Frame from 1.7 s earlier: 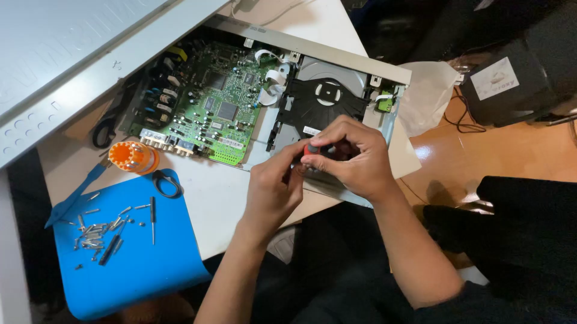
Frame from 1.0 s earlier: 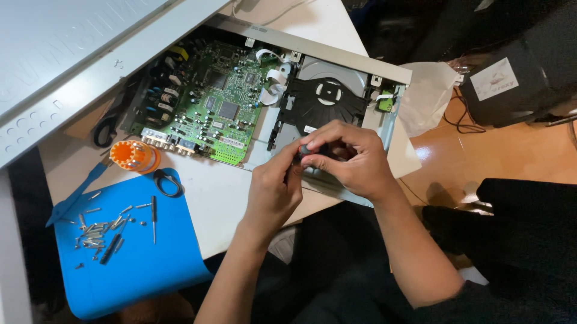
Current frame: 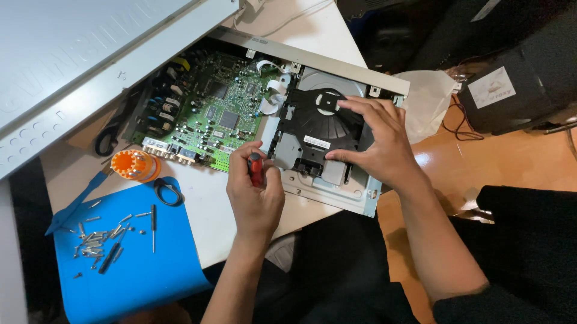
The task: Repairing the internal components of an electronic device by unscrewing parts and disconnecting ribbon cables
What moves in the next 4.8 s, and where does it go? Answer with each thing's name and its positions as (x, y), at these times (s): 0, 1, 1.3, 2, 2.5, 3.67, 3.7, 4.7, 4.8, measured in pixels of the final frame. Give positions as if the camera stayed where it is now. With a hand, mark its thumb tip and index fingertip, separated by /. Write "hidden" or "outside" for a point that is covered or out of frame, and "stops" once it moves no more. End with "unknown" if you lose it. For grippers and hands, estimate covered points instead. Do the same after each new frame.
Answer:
red and grey screwdriver: (256, 168) (271, 171) (271, 171) (272, 190) (191, 228) (166, 227) stops
left hand: (264, 165)/(264, 158) (291, 169)/(278, 166) (287, 168)/(279, 166) (285, 181)/(285, 184) (174, 235)/(183, 225) (78, 280)/(73, 277) (79, 280)/(74, 277) (67, 270)/(66, 269) (83, 271)/(76, 271)
right hand: (326, 158)/(341, 105) (329, 194)/(332, 147) (330, 186)/(338, 166) (293, 210)/(291, 189) (205, 232)/(199, 209) (161, 247)/(158, 227) stops

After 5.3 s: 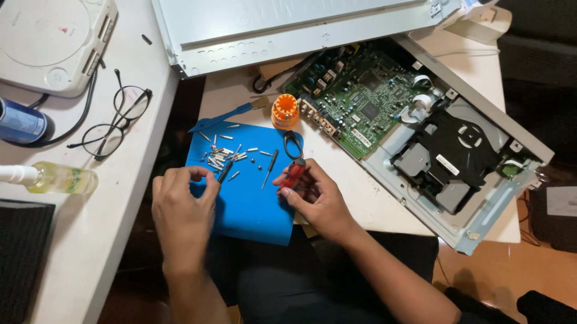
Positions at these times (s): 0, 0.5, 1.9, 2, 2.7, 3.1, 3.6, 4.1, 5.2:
red and grey screwdriver: (292, 176) (311, 186) (399, 183) (400, 181) (401, 179) (379, 182) (365, 174) (343, 148) (451, 130)
small metal screw: hidden hidden (379, 174) (383, 172) (377, 175) (380, 181) (385, 188) (390, 197) (506, 173)
left hand: (211, 175)/(206, 178) (215, 178)/(209, 177) (375, 175)/(375, 172) (378, 175)/(379, 172) (377, 176)/(378, 169) (389, 192)/(379, 172) (365, 177)/(360, 164) (342, 153)/(343, 145) (456, 139)/(451, 124)
right hand: (282, 191)/(285, 173) (301, 201)/(304, 188) (382, 183)/(391, 181) (381, 181)/(390, 179) (380, 181)/(389, 177) (362, 196)/(370, 187) (360, 190)/(370, 175) (395, 201)/(391, 196) (502, 177)/(514, 173)

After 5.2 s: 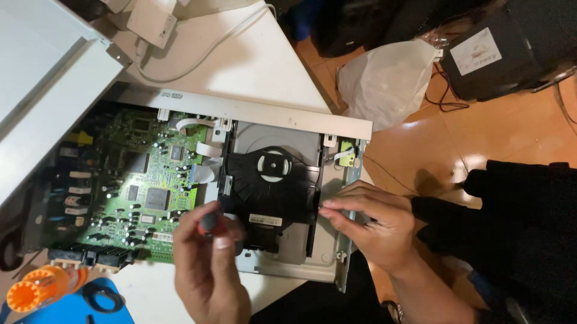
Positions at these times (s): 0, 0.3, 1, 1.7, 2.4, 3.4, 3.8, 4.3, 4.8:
red and grey screwdriver: (213, 224) (292, 209) (280, 229) (284, 219) (314, 204) (338, 155) (337, 156) (346, 160) (332, 160)
small metal screw: (320, 208) (339, 187) (342, 156) (325, 208) hidden hidden hidden hidden hidden
left hand: (221, 238)/(215, 208) (296, 211)/(293, 186) (293, 232)/(280, 200) (294, 227)/(274, 206) (319, 210)/(307, 183) (335, 161)/(349, 134) (333, 160)/(351, 132) (348, 165)/(351, 151) (307, 173)/(320, 150)
right hand: (319, 213)/(327, 205) (340, 190)/(343, 185) (345, 158)/(347, 149) (331, 213)/(336, 203) (333, 192)/(335, 185) (336, 165)/(342, 149) (337, 166)/(345, 146) (369, 154)/(358, 144) (308, 166)/(320, 148)

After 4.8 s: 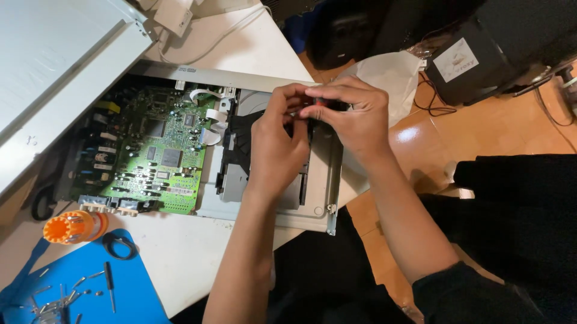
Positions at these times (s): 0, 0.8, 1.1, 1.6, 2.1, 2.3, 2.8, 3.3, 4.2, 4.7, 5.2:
red and grey screwdriver: (318, 102) (313, 105) (313, 101) (317, 113) (323, 113) (327, 111) (322, 109) (322, 113) (317, 105) (199, 193) (145, 269)
left hand: (299, 115)/(308, 89) (312, 119)/(313, 103) (320, 117)/(312, 95) (312, 125)/(315, 108) (322, 123)/(318, 108) (319, 126)/(322, 110) (317, 123)/(319, 106) (321, 122)/(318, 109) (321, 114)/(320, 96) (213, 189)/(206, 173) (153, 247)/(161, 246)
right hand: (299, 110)/(308, 92) (314, 105)/(310, 98) (308, 101)/(315, 90) (318, 112)/(321, 106) (322, 116)/(327, 108) (322, 113)/(331, 109) (322, 112)/(327, 107) (324, 118)/(328, 113) (350, 109)/(337, 104) (313, 121)/(307, 126) (183, 255)/(172, 255)

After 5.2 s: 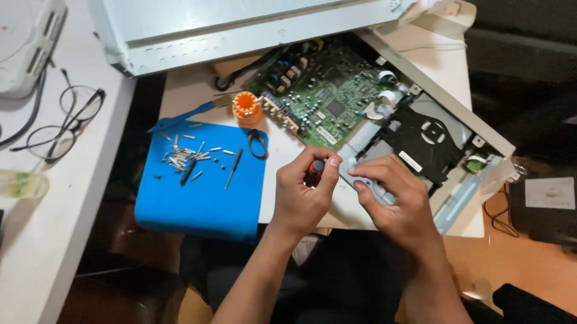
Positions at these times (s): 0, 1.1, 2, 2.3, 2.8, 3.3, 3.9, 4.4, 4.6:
red and grey screwdriver: (315, 172) (115, 199) (143, 183) (135, 186) (281, 150) (449, 41) (426, 64) (432, 74) (429, 75)
small metal screw: hidden hidden hidden hidden (319, 169) (442, 86) (424, 101) (430, 101) (430, 99)
left hand: (335, 160)/(340, 163) (88, 197)/(133, 187) (143, 164)/(157, 172) (137, 167)/(156, 169) (294, 154)/(301, 133) (464, 59)/(468, 20) (435, 75)/(427, 53) (436, 87)/(438, 63) (432, 86)/(440, 58)
right hand: (356, 180)/(351, 174) (192, 161)/(192, 158) (167, 167)/(165, 161) (163, 166)/(160, 158) (320, 173)/(319, 169) (441, 85)/(447, 83) (421, 107)/(434, 103) (420, 105)/(434, 98) (423, 105)/(435, 96)

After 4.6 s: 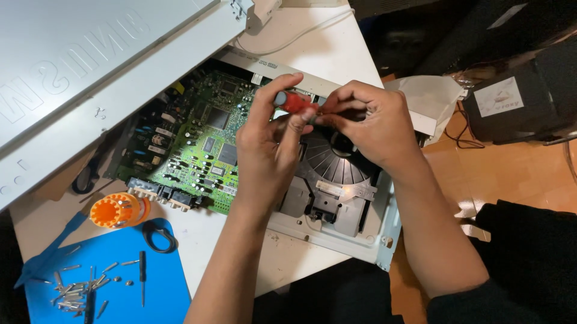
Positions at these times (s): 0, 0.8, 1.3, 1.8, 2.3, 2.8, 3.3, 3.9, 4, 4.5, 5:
red and grey screwdriver: (297, 103) (273, 86) (275, 89) (243, 82) (259, 84) (239, 82) (242, 96) (245, 112) (252, 111) (250, 117) (247, 116)
small metal screw: (321, 113) (298, 95) (298, 94) (309, 83) hidden hidden hidden hidden hidden hidden hidden
left hand: (307, 112)/(298, 81) (280, 98)/(255, 68) (279, 101)/(256, 79) (251, 92)/(227, 67) (266, 96)/(254, 66) (246, 93)/(237, 63) (282, 148)/(268, 124) (253, 116)/(266, 94) (261, 115)/(273, 94) (271, 114)/(267, 105) (267, 111)/(268, 104)
right hand: (317, 122)/(325, 108) (305, 98)/(294, 88) (305, 98)/(297, 88) (314, 89)/(307, 77) (297, 138)/(305, 136) (305, 143)/(299, 139) (303, 131)/(299, 121) (303, 120)/(298, 111) (304, 117)/(295, 110) (298, 130)/(294, 113) (281, 127)/(287, 116)

